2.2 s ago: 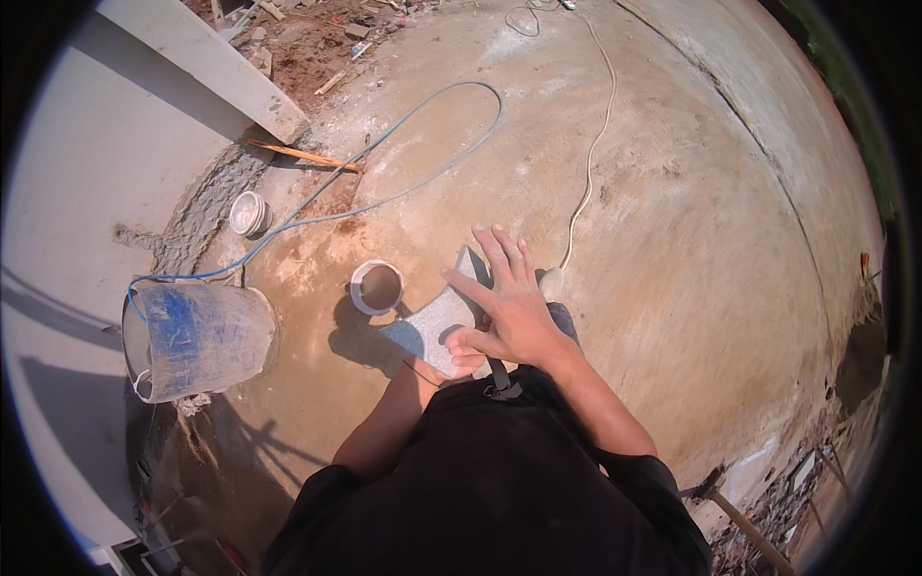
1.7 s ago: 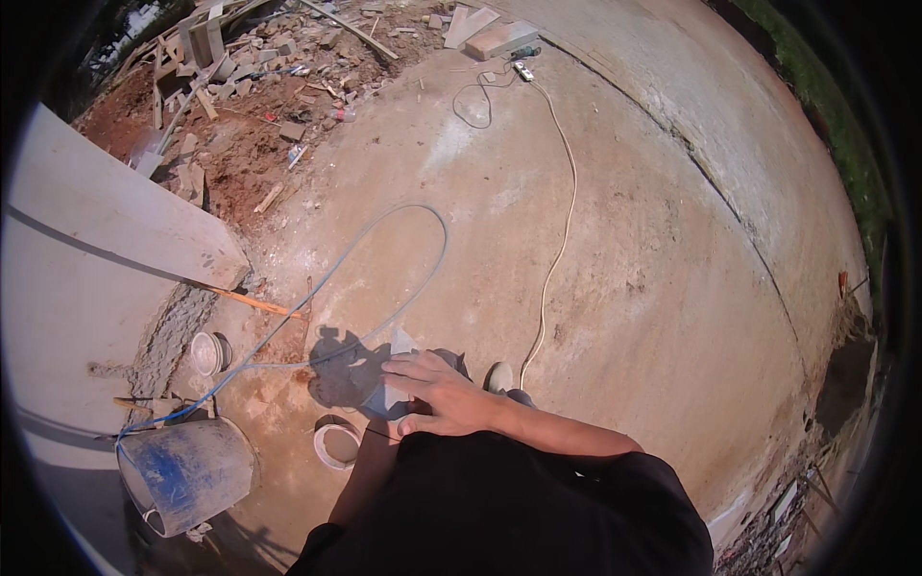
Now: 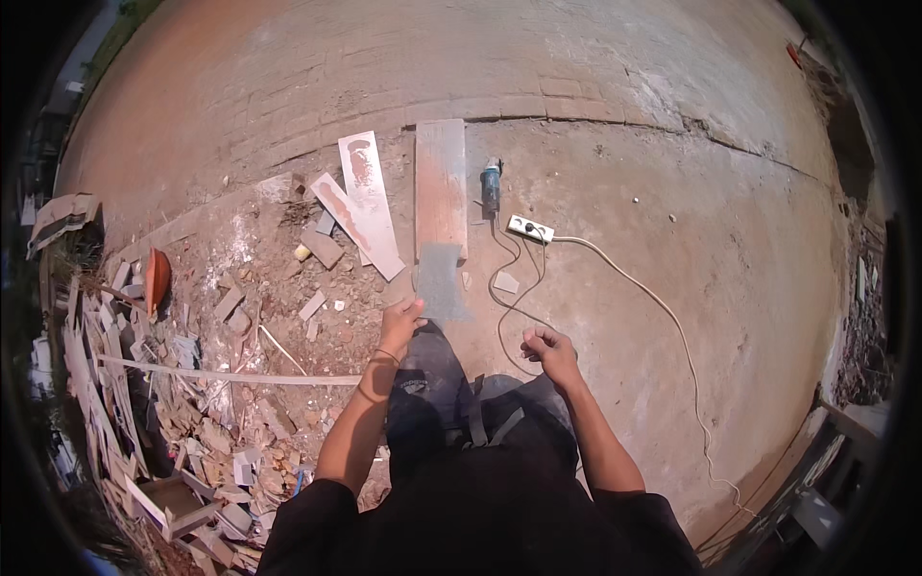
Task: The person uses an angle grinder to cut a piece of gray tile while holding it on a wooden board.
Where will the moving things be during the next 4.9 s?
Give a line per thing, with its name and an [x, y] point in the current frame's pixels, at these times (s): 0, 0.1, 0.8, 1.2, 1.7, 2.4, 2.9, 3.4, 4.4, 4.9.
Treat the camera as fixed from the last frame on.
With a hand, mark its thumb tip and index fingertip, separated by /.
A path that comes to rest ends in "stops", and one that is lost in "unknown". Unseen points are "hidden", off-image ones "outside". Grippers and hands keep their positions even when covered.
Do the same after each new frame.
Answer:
gray tile piece with curved edge: [439, 282] [445, 273] [471, 209] stops
teal angle grinder: [491, 189] [491, 189] [491, 189] [506, 184] [512, 182] [530, 189] [535, 202] [539, 223] [477, 203] [485, 207]
left hand: [433, 308]/[434, 303] [427, 288]/[428, 285] [461, 219]/[460, 221] [463, 224]/[456, 216] [468, 220]/[462, 209] [504, 224]/[504, 219] [517, 232]/[516, 238] [490, 233]/[486, 224] [461, 202]/[458, 175] [460, 201]/[470, 168]
right hand: [534, 343]/[531, 348] [531, 322]/[528, 328] [505, 215]/[521, 210] [496, 202]/[516, 195] [505, 197]/[514, 197] [517, 197]/[521, 194] [520, 211]/[532, 208] [528, 237]/[542, 232] [467, 222]/[484, 217] [474, 227]/[493, 219]

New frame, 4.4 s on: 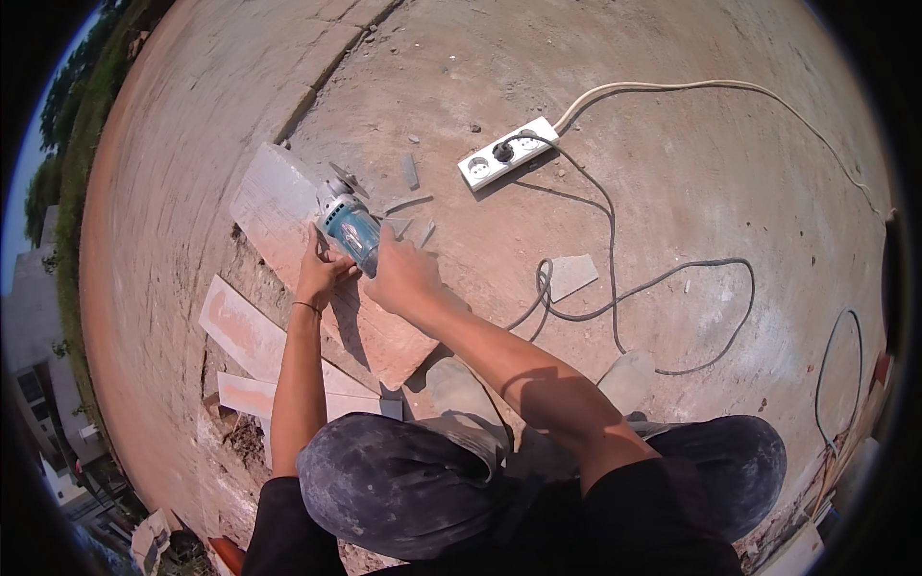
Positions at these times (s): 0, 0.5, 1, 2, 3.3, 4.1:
gray tile piece with curved edge: [343, 259] [349, 248] [354, 241] [307, 254] [311, 259] [312, 261]
teal angle grinder: [356, 235] [370, 225] [411, 187] [436, 208] [377, 238] [385, 235]
left hand: [350, 258]/[313, 229] [347, 259]/[309, 201] [341, 255]/[314, 208] [290, 251]/[277, 235] [299, 261]/[288, 249] [298, 262]/[290, 254]
right hand: [375, 281]/[393, 240] [390, 277]/[405, 227] [421, 242]/[421, 199] [433, 233]/[433, 218] [377, 272]/[383, 252] [384, 268]/[390, 251]

